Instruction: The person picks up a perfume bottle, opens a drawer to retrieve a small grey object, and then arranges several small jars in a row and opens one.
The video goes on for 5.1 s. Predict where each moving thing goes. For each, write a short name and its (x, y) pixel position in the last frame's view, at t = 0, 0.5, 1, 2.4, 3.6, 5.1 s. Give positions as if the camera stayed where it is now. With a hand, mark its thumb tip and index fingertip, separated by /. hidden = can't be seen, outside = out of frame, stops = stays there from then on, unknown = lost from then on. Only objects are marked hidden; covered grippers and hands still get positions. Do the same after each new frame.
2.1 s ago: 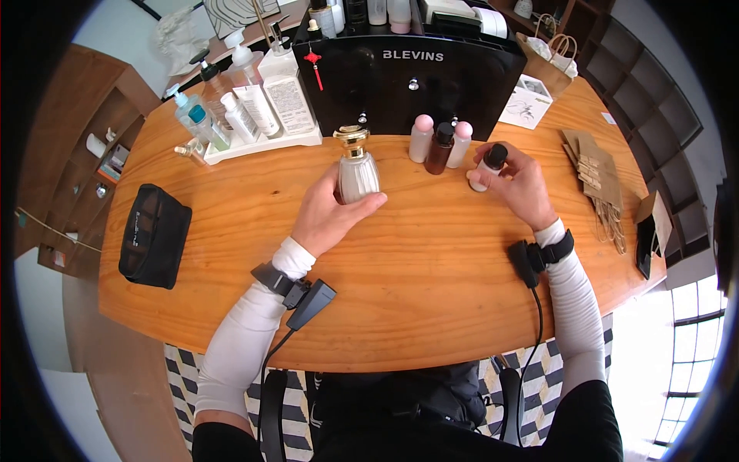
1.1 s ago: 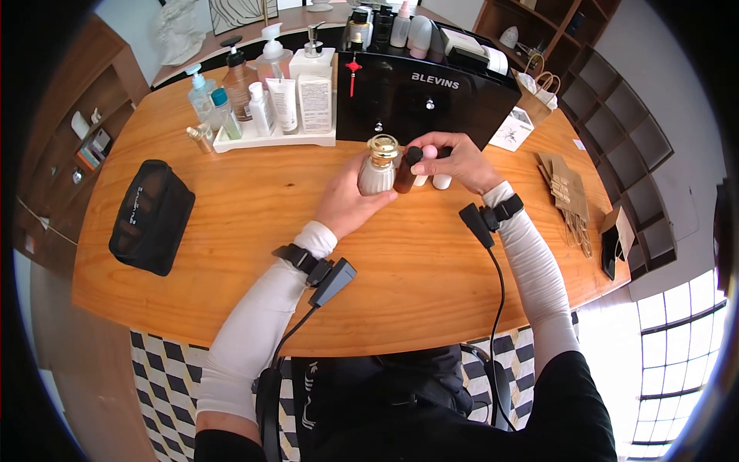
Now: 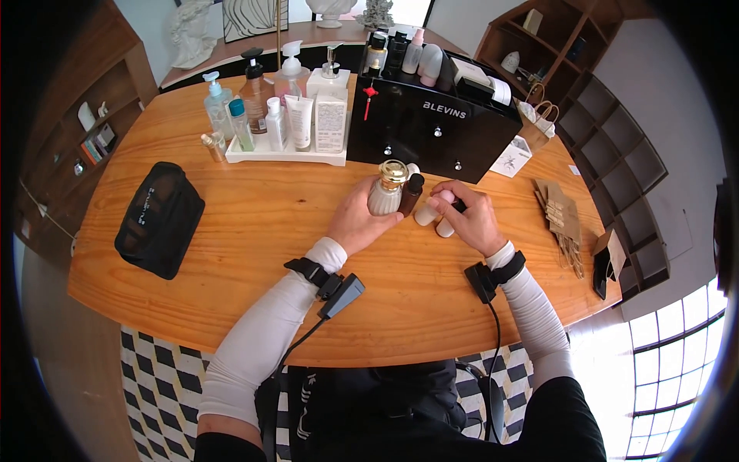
small pale bottle with black cap: (450, 221) (479, 167) (427, 65) (406, 62) (406, 62) hidden
frosted bottle with round pink cap: (433, 208) (459, 146) (409, 55) (395, 58) stops
frosted bottle with round pink cap: (412, 172) (412, 172) hidden (408, 177) (441, 45) hidden
amber bottle with black cap: (410, 196) (410, 196) (410, 196) (412, 191) (455, 68) hidden
left hand: (401, 214)/(383, 178) (398, 213)/(384, 182) (399, 214)/(383, 184) (384, 207)/(369, 179) (386, 206)/(372, 182) (384, 206)/(371, 184)
right hand: (435, 200)/(440, 191) (473, 132)/(474, 126) (401, 41)/(422, 41) (415, 182)/(404, 171) (438, 36)/(443, 30) (397, 77)/(393, 73)

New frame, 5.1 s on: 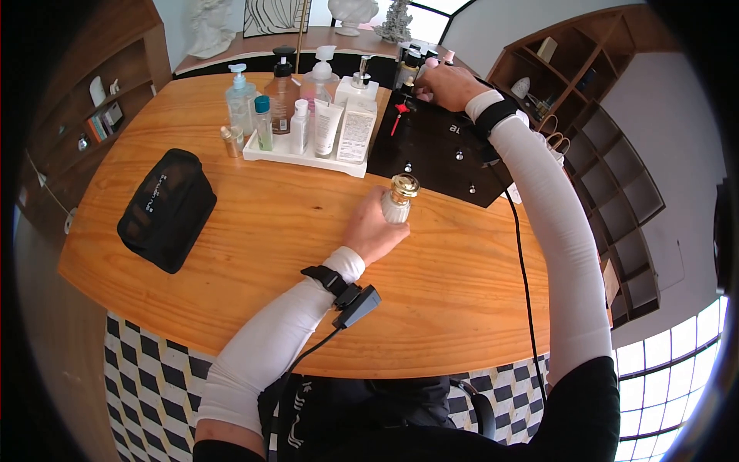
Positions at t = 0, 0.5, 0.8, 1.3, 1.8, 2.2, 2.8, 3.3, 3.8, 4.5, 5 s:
right hand: (426, 96)/(422, 92) (440, 79)/(444, 72) (443, 76)/(447, 70) (447, 79)/(444, 72) (454, 80)/(454, 68) (449, 74)/(452, 55) (464, 91)/(461, 68) (521, 139)/(516, 140) (469, 212)/(473, 230) (467, 218)/(470, 230) (473, 213)/(472, 225)

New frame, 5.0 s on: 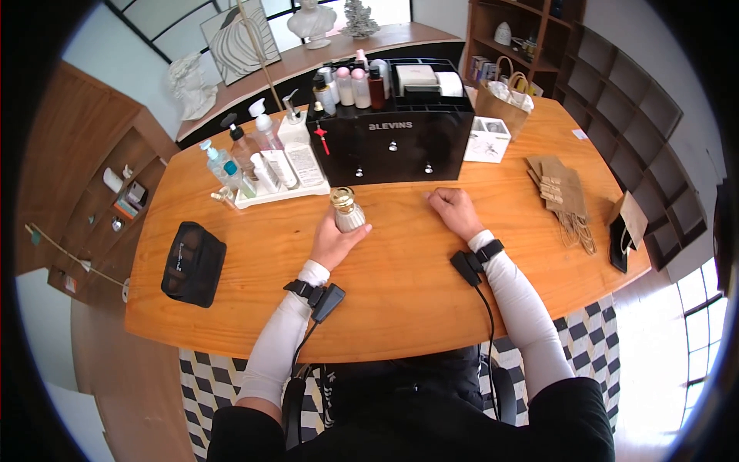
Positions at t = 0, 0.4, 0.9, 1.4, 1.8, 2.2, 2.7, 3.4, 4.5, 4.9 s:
right hand: (426, 194)/(433, 205) (429, 196)/(434, 204) (546, 241)/(541, 234) (625, 271)/(623, 262) (607, 262)/(604, 251) (468, 219)/(460, 215) (435, 209)/(425, 208) (401, 206)/(390, 209) stops

